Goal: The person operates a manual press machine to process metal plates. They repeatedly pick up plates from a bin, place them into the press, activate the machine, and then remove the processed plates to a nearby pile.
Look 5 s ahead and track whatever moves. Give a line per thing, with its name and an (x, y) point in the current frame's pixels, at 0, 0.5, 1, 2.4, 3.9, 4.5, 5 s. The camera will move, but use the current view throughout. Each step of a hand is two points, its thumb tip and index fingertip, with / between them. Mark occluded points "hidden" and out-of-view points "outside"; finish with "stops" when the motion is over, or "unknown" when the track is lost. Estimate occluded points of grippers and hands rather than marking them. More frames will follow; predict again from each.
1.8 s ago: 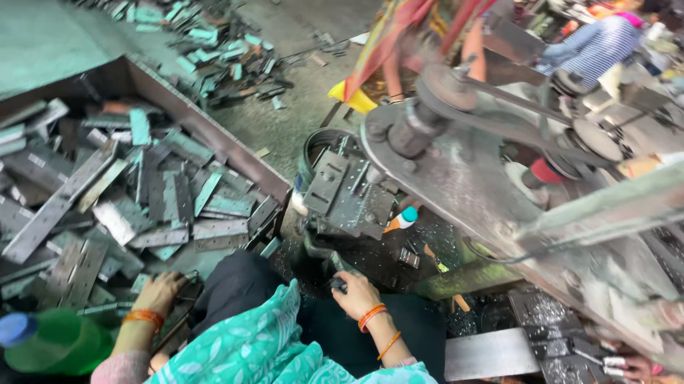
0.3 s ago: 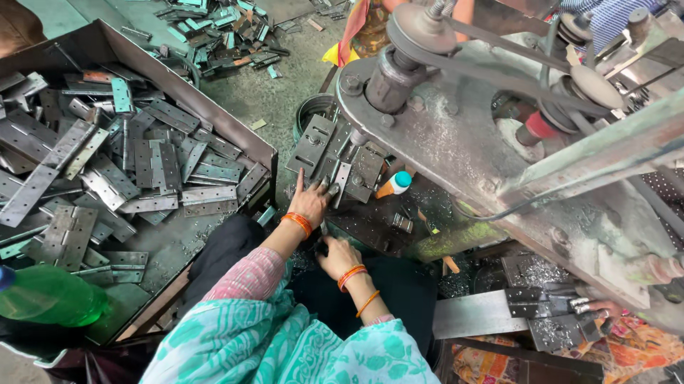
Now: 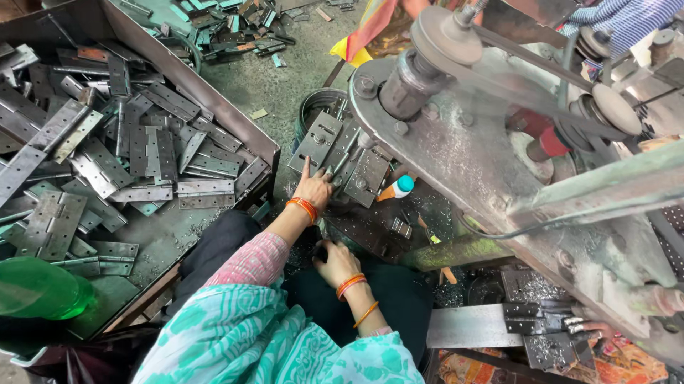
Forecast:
steel hinge plate: (340, 165) (345, 156) (334, 165) (338, 163) (341, 154) (324, 183) (345, 199)
metal lever with black grip: (322, 240) (320, 251) (313, 250) (312, 261) (315, 250) (317, 248) (324, 253)
left hand: (324, 194)/(331, 185) (327, 195)/(331, 183) (326, 187)/(325, 180) (328, 193)/(326, 187) (337, 178)/(334, 173) (317, 208)/(317, 198) (328, 188)/(332, 176)
right hand: (315, 260)/(319, 243) (305, 287)/(310, 265) (304, 281)/(309, 260) (300, 299)/(306, 276) (309, 275)/(312, 257) (309, 266)/(317, 248) (366, 212)/(372, 203)

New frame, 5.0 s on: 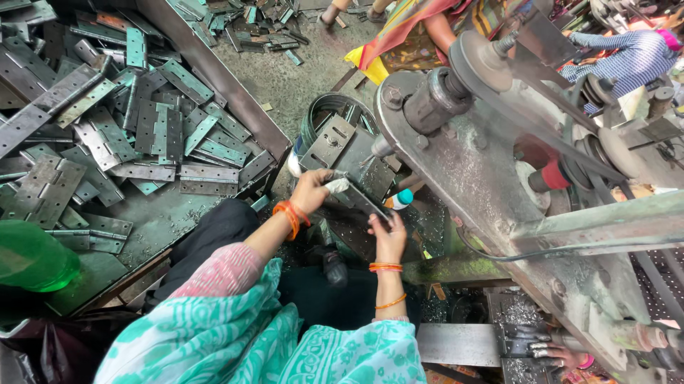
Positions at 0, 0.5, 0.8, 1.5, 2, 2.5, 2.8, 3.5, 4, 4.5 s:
steel hinge plate: (359, 198) (342, 177) (343, 173) (346, 168) (351, 159) (355, 156) (361, 148) stops
steel hinge plate: (208, 179) (208, 179) (208, 179) (208, 179) (208, 179) (208, 179) (208, 179) (208, 179) (204, 171) (197, 192)
metal lever with black grip: (328, 247) (328, 247) (325, 239) (321, 245) (323, 239) (322, 240) (318, 252) (314, 232) (315, 231) (326, 235)
left hand: (342, 186)/(346, 175) (325, 205)/(326, 192) (325, 195)/(327, 189) (332, 189)/(332, 186) (339, 182)/(339, 179) (341, 181)/(340, 177) (347, 173)/(346, 168) (232, 173)/(240, 161) (211, 183)/(217, 172) (194, 197)/(182, 172)
right hand: (374, 213)/(381, 206) (334, 214)/(338, 197) (317, 269)/(328, 242) (312, 277)/(322, 253) (315, 266)/(325, 247) (311, 271)/(322, 249) (303, 286)/(314, 261) (318, 265)/(323, 248) stops

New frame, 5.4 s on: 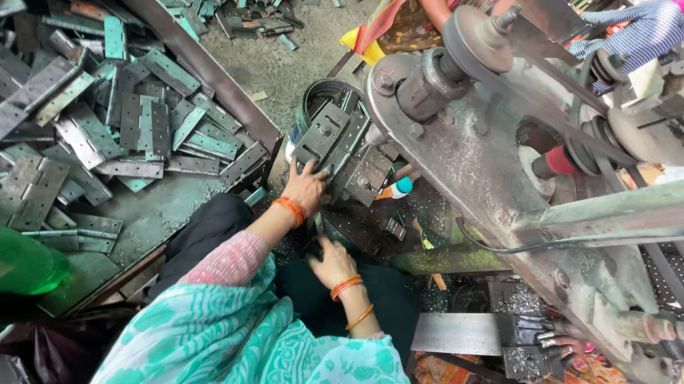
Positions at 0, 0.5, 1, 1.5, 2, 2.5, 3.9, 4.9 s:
steel hinge plate: (338, 162) (336, 158) (336, 150) (345, 147) (346, 147) (349, 140) (335, 195) (333, 163)
metal lever with black grip: (317, 229) (308, 246) (311, 239) (317, 234) (312, 242) (318, 236) (323, 243) (323, 243)
left hand: (328, 197)/(329, 178) (326, 183)/(333, 174) (335, 172)/(331, 171) (343, 167)/(342, 165) (338, 171)/(337, 165) (343, 163)/(342, 159) (323, 195)/(332, 176) (321, 187)/(322, 180)
right hand: (307, 257)/(316, 239) (293, 282)/(302, 258) (297, 271)/(305, 251) (312, 260)/(322, 242) (297, 273)/(302, 256) (309, 263)/(316, 246) (338, 228)/(348, 213) (323, 233)/(333, 210)

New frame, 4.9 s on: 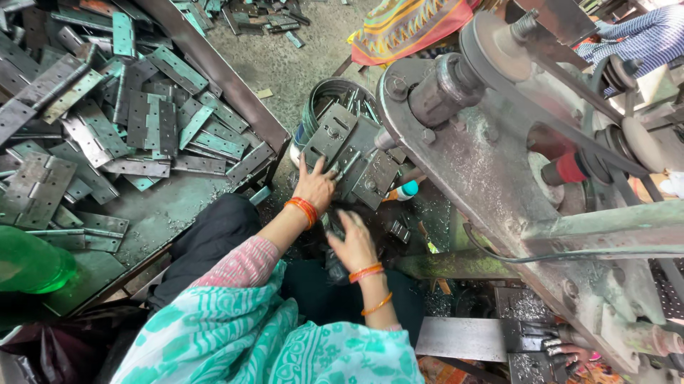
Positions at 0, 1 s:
metal lever with black grip: (332, 247) (318, 248)
right hand: (330, 236)/(341, 213) (303, 283)/(309, 261)

